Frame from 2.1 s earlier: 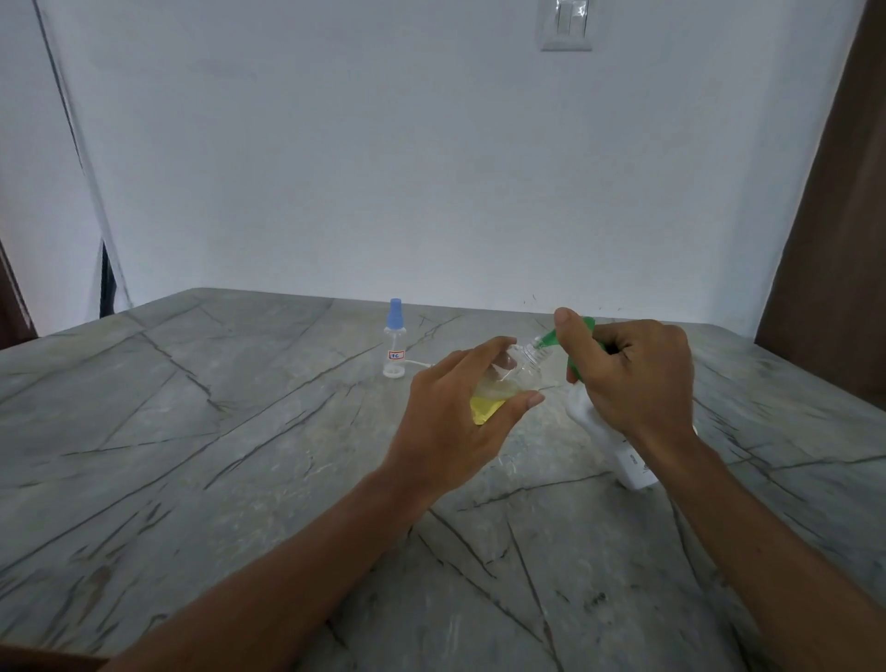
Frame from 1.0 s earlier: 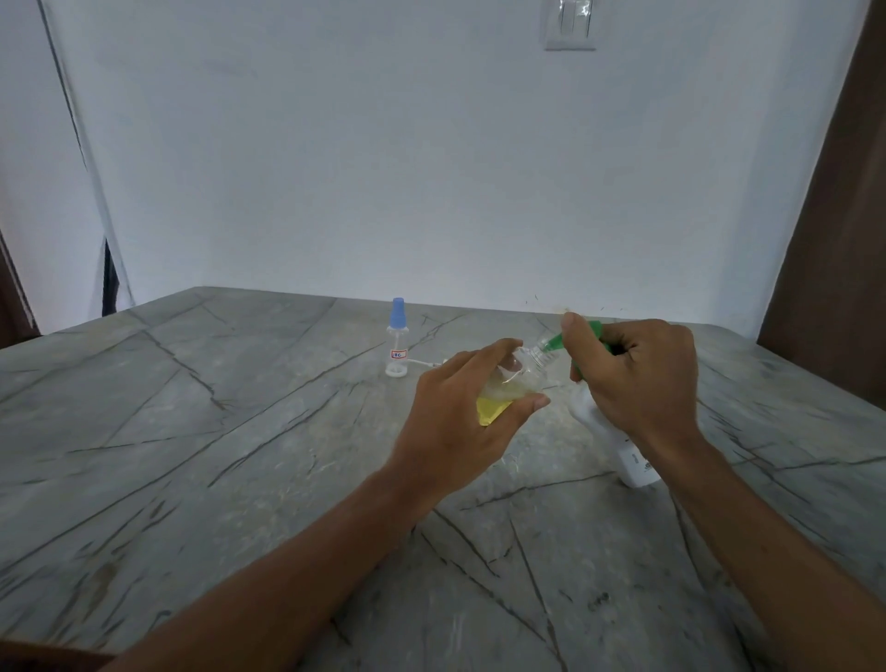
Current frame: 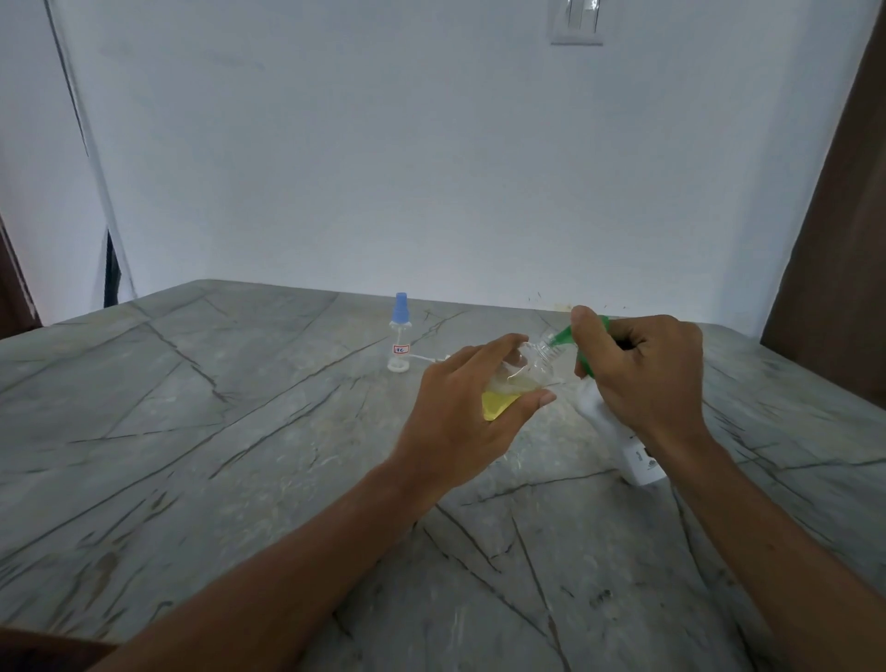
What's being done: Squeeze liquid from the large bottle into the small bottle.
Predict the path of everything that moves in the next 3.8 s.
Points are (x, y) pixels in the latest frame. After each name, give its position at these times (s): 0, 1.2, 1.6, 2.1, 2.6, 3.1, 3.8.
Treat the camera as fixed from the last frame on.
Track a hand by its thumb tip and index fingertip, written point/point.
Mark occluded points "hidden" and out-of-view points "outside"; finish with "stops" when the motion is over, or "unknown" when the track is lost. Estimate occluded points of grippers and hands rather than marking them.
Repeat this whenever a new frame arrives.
right hand: (583, 306)/(598, 376) (589, 310)/(590, 368) (574, 305)/(577, 373) (586, 313)/(590, 371) (577, 304)/(581, 374) (588, 315)/(583, 374) (577, 295)/(564, 354)

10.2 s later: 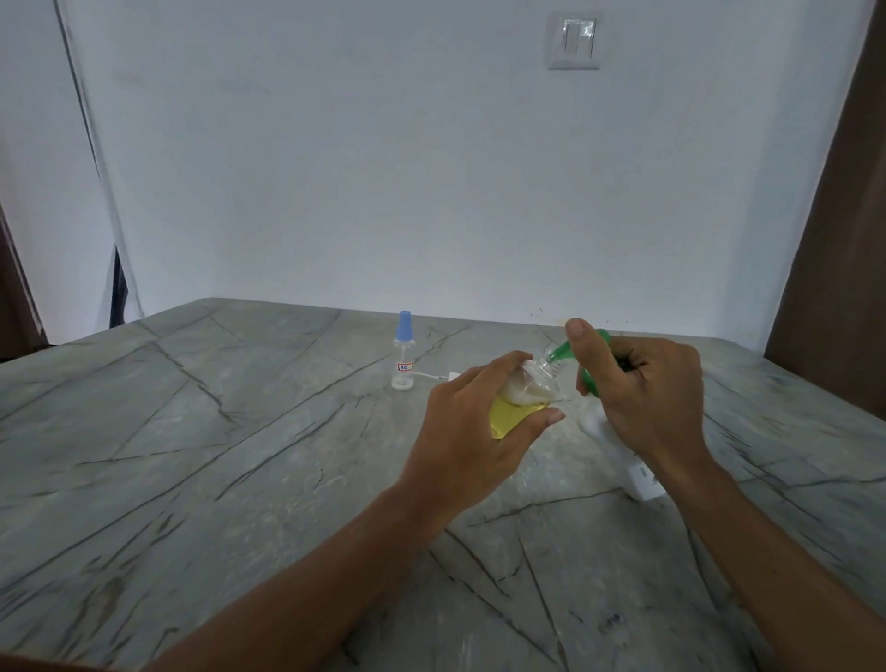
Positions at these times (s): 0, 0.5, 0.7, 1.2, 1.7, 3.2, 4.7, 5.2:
right hand: (580, 321)/(583, 387) (593, 328)/(591, 384) (588, 322)/(580, 383) (591, 315)/(591, 391) (604, 328)/(591, 382) (597, 307)/(573, 369) (596, 325)/(588, 380) (589, 318)/(582, 379)

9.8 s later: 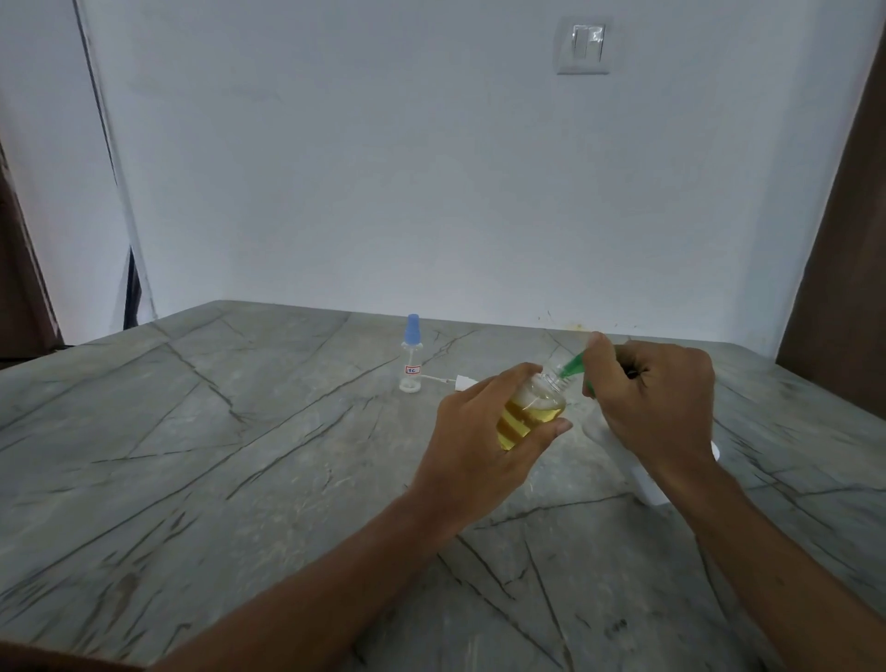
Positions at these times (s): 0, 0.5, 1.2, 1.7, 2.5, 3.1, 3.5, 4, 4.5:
right hand: (603, 329)/(597, 387) (591, 328)/(591, 398) (601, 333)/(595, 390) (592, 328)/(594, 388) (594, 331)/(597, 392) (608, 332)/(599, 392) (593, 323)/(601, 399) (600, 325)/(605, 399) (578, 324)/(578, 392)

